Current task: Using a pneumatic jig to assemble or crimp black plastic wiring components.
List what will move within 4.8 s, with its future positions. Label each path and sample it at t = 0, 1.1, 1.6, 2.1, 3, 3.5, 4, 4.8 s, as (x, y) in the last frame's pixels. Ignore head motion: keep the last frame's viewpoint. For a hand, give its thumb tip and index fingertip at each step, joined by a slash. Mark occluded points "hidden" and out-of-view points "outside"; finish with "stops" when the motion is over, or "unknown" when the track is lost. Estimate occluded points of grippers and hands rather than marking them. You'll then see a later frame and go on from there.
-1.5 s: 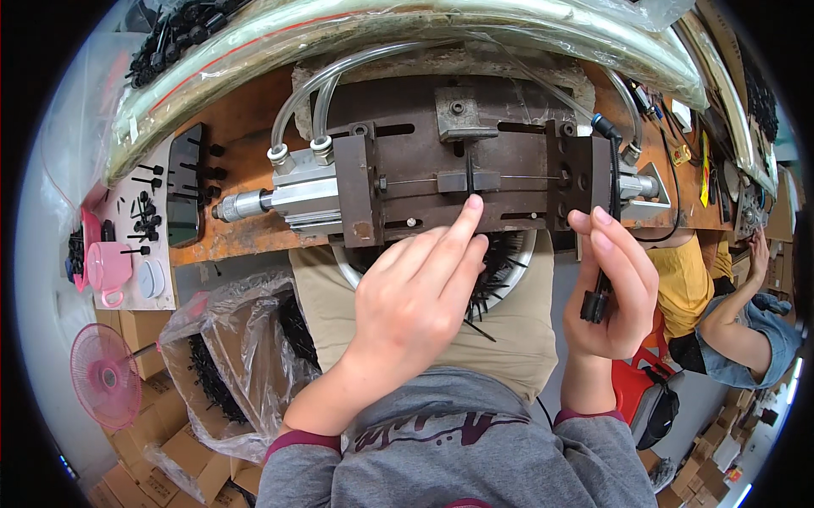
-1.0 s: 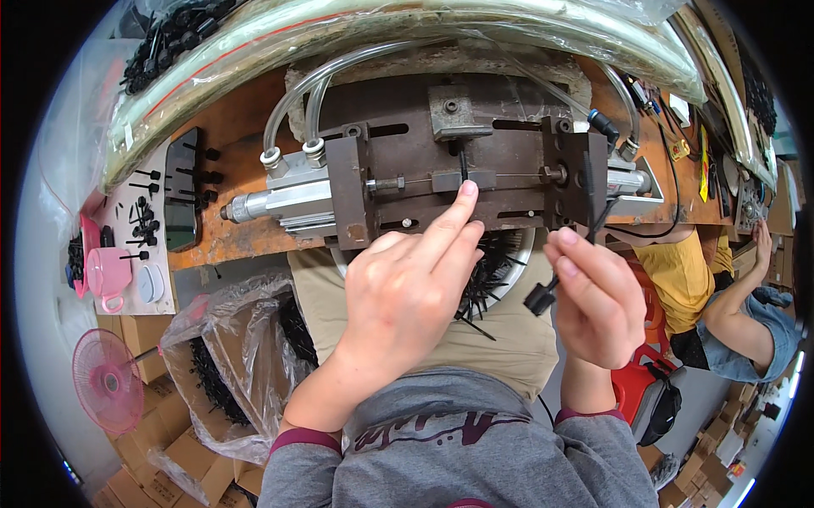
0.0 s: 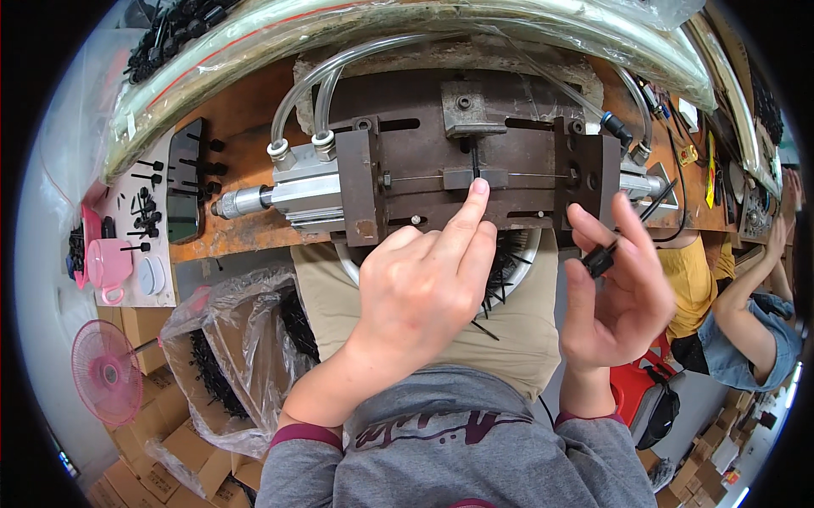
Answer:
black plastic stem with knob: (619, 237) (476, 170) hidden hidden hidden hidden hidden hidden
bunch of black plastic stems: hidden hidden outside outside hidden (587, 178) (631, 228) (614, 247)
black plastic stem with knob: hidden hidden hidden hidden hidden hidden (482, 193) (473, 170)
left hand: (474, 255)/(477, 231) (492, 375)/(483, 320) (483, 373)/(471, 330) (476, 368)/(463, 330) (476, 359)/(467, 326) (479, 297)/(484, 224) (476, 297)/(483, 267) (467, 255)/(473, 234)
right hand: (566, 261)/(610, 236) (490, 261)/(488, 240) outside outside unknown

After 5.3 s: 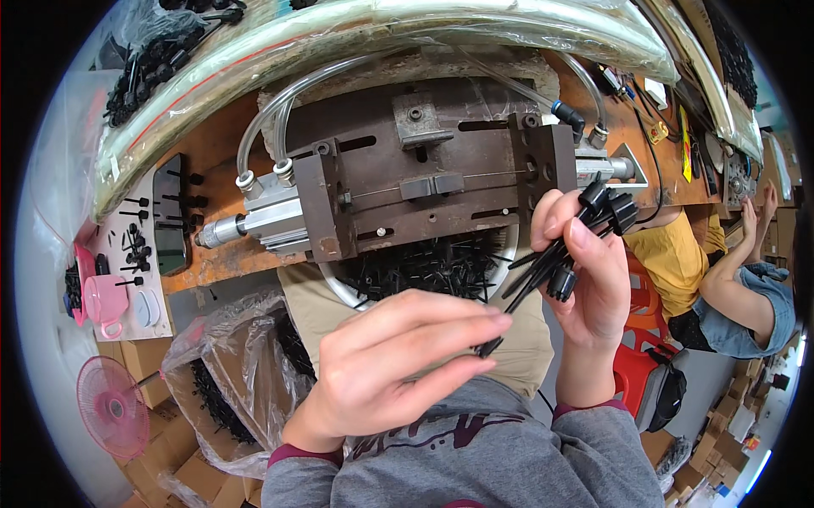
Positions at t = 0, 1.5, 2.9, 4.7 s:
bunch of black plastic stems: (570, 244) (468, 307) (440, 301) (392, 302)
left hand: (486, 367)/(494, 320) (421, 241)/(492, 238) (418, 230)/(456, 230) (347, 241)/(397, 248)
right hand: (576, 218)/(551, 230) (485, 321)/(453, 286) (494, 343)/(462, 316) (470, 285)/(469, 262)

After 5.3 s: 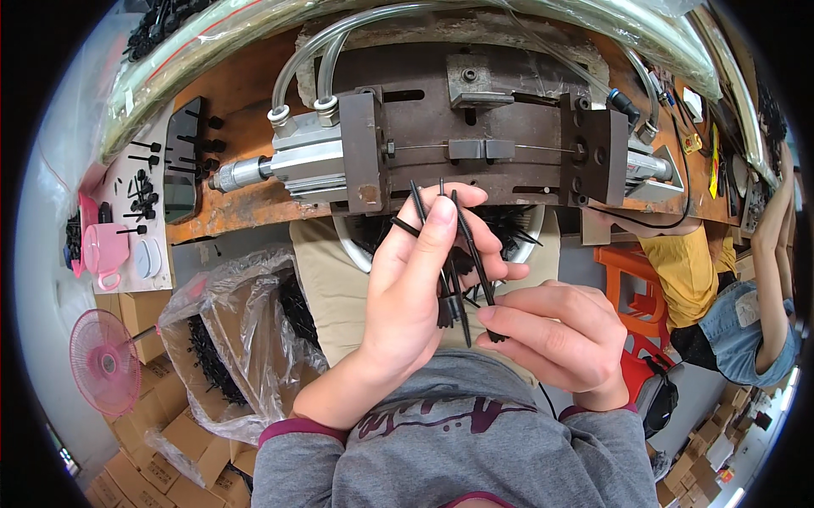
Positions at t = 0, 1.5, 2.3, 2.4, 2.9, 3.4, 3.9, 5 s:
bunch of black plastic stems: (445, 267) (448, 265) (434, 269) (432, 271) (424, 279) (446, 292) (455, 289) (489, 267)
black plastic stem with knob: hidden (501, 306) (519, 231) (511, 202) (482, 145) (486, 165) hidden hidden
black plastic stem with knob: hidden hidden hidden hidden hidden hidden (563, 209) (489, 295)
left hand: (433, 198)/(476, 193) (500, 248)/(497, 233) (456, 218)/(481, 213) (439, 212)/(477, 226) (409, 208)/(456, 244) (447, 235)/(480, 276) (487, 247)/(482, 282) (498, 266)/(470, 264)
right hand: (496, 338)/(491, 311) (511, 370)/(494, 338) (512, 300)/(515, 275) (508, 260)/(513, 231) (499, 228)/(490, 204) (485, 241)/(483, 209) (597, 183)/(572, 175) (519, 330)/(514, 311)

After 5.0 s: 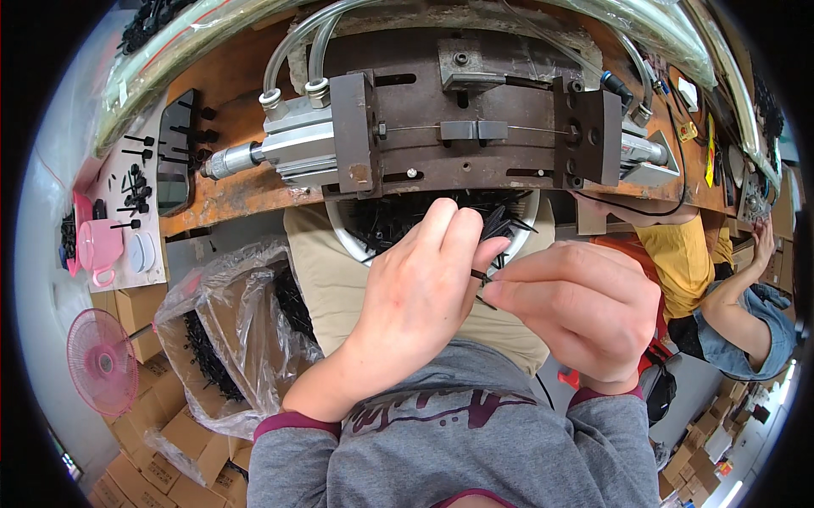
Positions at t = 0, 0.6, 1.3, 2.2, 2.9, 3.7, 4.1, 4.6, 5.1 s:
bunch of black plastic stems: (483, 248) (457, 255) (418, 256) (462, 269) (458, 265) (449, 265) (445, 266) (437, 253) (399, 254)
black plastic stem with knob: (483, 276) hidden hidden hidden (537, 230) (530, 235) (525, 234) (501, 200) (486, 157)
left hand: (492, 248)/(464, 246) (462, 240)/(455, 234) (393, 175)/(421, 163) (451, 208)/(470, 214) (498, 249)/(524, 237) (495, 254)/(520, 234) (487, 252)/(514, 234) (464, 214)/(501, 205) (416, 220)/(451, 214)
right hand: (516, 310)/(510, 289) (489, 277)/(507, 253) (457, 291)/(474, 279) (519, 231)/(520, 224) (576, 195)/(552, 189) (561, 200)/(549, 193) (556, 202)/(547, 196) (521, 221)/(548, 171) (486, 230)/(498, 198)

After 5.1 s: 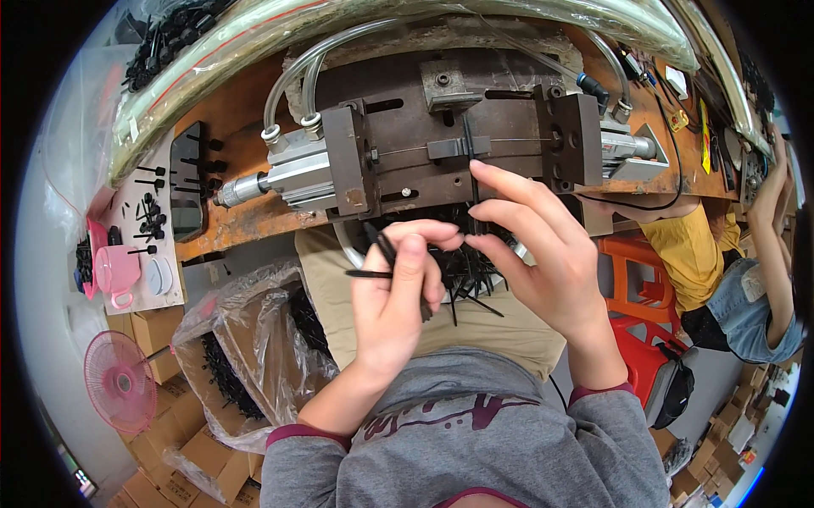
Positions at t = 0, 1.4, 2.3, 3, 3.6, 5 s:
bunch of black plastic stems: (397, 269) (420, 251) (367, 255) (393, 253) (401, 261) (394, 268)
black plastic stem with knob: hidden (431, 279) (458, 279) (465, 162) (461, 149) hidden
left hand: (409, 237)/(443, 229) (337, 214)/(455, 208) (420, 235)/(449, 231) (439, 264)/(437, 196) (279, 237)/(436, 191) (455, 251)/(472, 234)
right hand: (478, 241)/(485, 210) (444, 338)/(436, 311) (462, 351)/(469, 324) (481, 232)/(481, 213) (481, 226)/(479, 199) (476, 312)/(480, 286)

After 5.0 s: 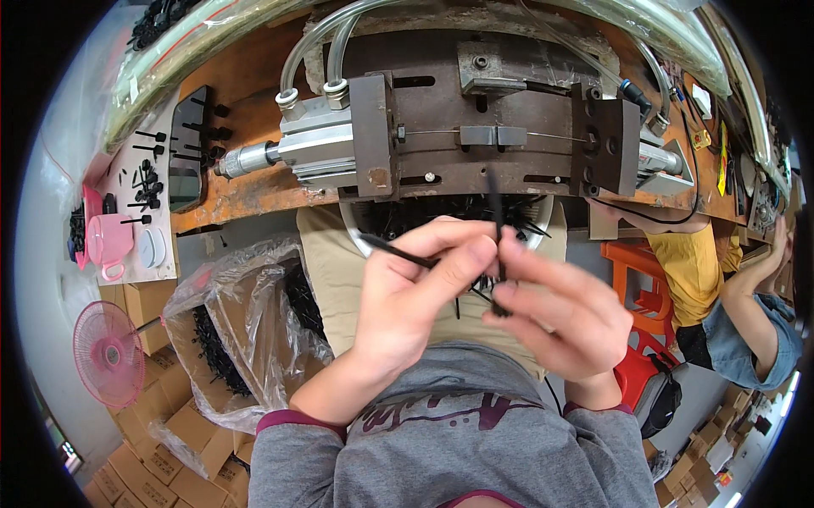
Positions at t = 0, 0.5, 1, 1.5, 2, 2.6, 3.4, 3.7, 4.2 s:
black plastic stem with knob: (499, 241) (492, 127) (493, 135) hidden hidden hidden hidden hidden hidden
black plastic stem with knob: hidden (470, 217) (474, 233) (475, 210) (495, 133) (491, 126) hidden hidden hidden
left hand: (483, 247)/(500, 230) (451, 291)/(460, 216) (456, 321)/(458, 285) (469, 292)/(476, 257) (488, 221)/(494, 197) (485, 218)/(492, 191) (500, 302)/(506, 280) (476, 325)/(488, 307) (466, 318)/(474, 298)
right hand: (494, 313)/(504, 287) (500, 215)/(500, 192) (495, 212)/(494, 192) (539, 186)/(549, 135) unknown

